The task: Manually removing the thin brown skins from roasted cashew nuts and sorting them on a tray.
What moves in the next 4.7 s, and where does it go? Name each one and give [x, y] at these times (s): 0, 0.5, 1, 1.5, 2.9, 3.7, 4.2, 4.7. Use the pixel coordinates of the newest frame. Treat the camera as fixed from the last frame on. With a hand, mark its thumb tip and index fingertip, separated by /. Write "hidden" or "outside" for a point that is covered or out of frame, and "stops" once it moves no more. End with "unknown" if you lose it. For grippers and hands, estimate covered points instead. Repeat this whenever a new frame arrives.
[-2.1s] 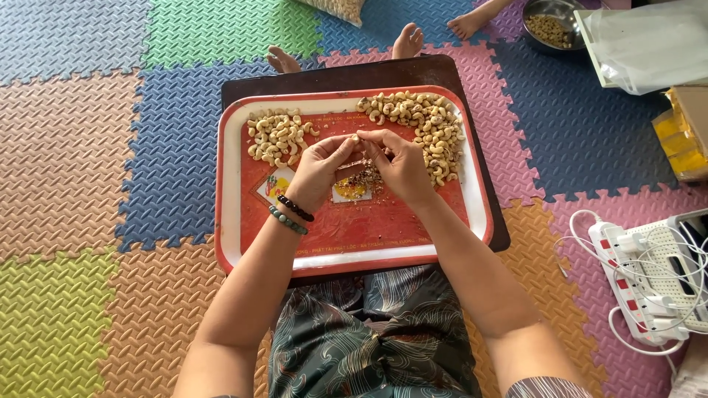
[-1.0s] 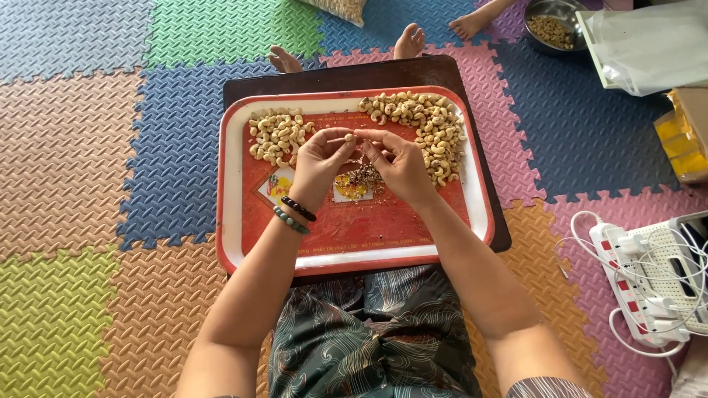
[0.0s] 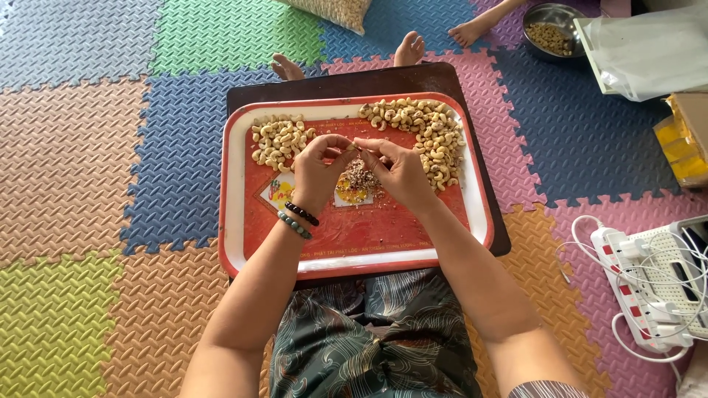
small black-handled knife: [382, 159] [436, 175] [476, 187] [388, 149] [386, 158] stops
cashew nut: [353, 146] [336, 138] hidden hidden hidden hidden hidden hidden
cashew nut: hidden hidden hidden [369, 151] [360, 146] stops
left hand: [355, 150]/[347, 144] [341, 137]/[333, 136] [337, 148]/[341, 135] [361, 159]/[361, 138] [358, 151]/[356, 142] [353, 148]/[352, 139] [356, 150]/[353, 142] [359, 151]/[354, 144]
right hand: [360, 152]/[355, 140] [400, 126]/[403, 121] [416, 154]/[421, 119] [368, 154]/[374, 118] [362, 150]/[357, 141] [365, 146]/[359, 133] [364, 151]/[357, 141] [363, 150]/[357, 140]

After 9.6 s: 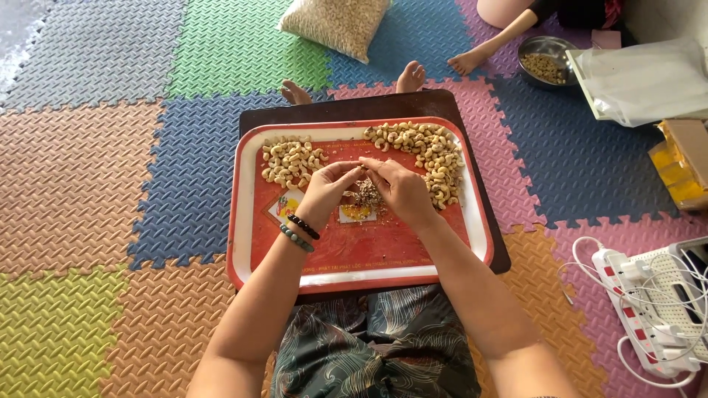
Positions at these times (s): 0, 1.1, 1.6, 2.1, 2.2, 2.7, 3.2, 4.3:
small black-handled knife: hidden [477, 198] [465, 201] [390, 169] [396, 169] [385, 176] stops
left hand: [358, 169]/[360, 163] [345, 169]/[351, 161] [367, 182]/[380, 172] [360, 173]/[365, 164] [359, 169]/[363, 161] [358, 169]/[356, 159] stops
right hand: [366, 172]/[357, 161] [419, 165]/[420, 133] [413, 167]/[410, 137] [370, 163]/[381, 136] [381, 158]/[374, 143] [369, 175]/[362, 165] stops

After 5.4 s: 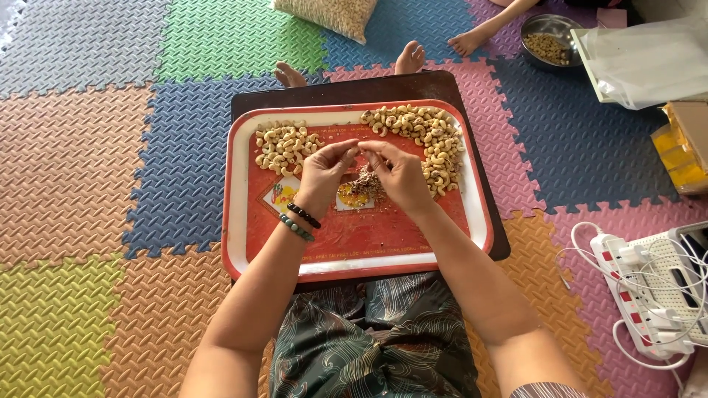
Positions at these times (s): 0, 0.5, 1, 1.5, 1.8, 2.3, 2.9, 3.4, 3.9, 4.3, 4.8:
small black-handled knife: [384, 161] [381, 163] [382, 164] [382, 166] [384, 163] [383, 162] [385, 162] [403, 163] [419, 163] [396, 156] [383, 165]
cashew nut: [357, 148] [356, 149] [354, 148] [354, 149] [354, 146] [357, 149] [356, 147] [342, 141] hidden hidden hidden
cashew nut: hidden hidden hidden hidden hidden hidden hidden hidden hidden [369, 156] [351, 148]
left hand: [352, 152]/[354, 140] [355, 155]/[352, 141] [354, 155]/[349, 141] [354, 156]/[349, 144] [352, 151]/[350, 141] [354, 153]/[355, 143] [350, 148]/[353, 142] [339, 141]/[341, 134] [333, 145]/[336, 136] [364, 163]/[366, 152] [345, 149]/[351, 142]
right hand: [364, 153]/[356, 145] [361, 156]/[357, 145] [361, 157]/[356, 145] [363, 160]/[355, 146] [366, 157]/[357, 144] [362, 155]/[355, 145] [365, 155]/[360, 144] [408, 132]/[403, 114] [406, 183]/[398, 152] [373, 159]/[379, 124] [365, 162]/[357, 151]

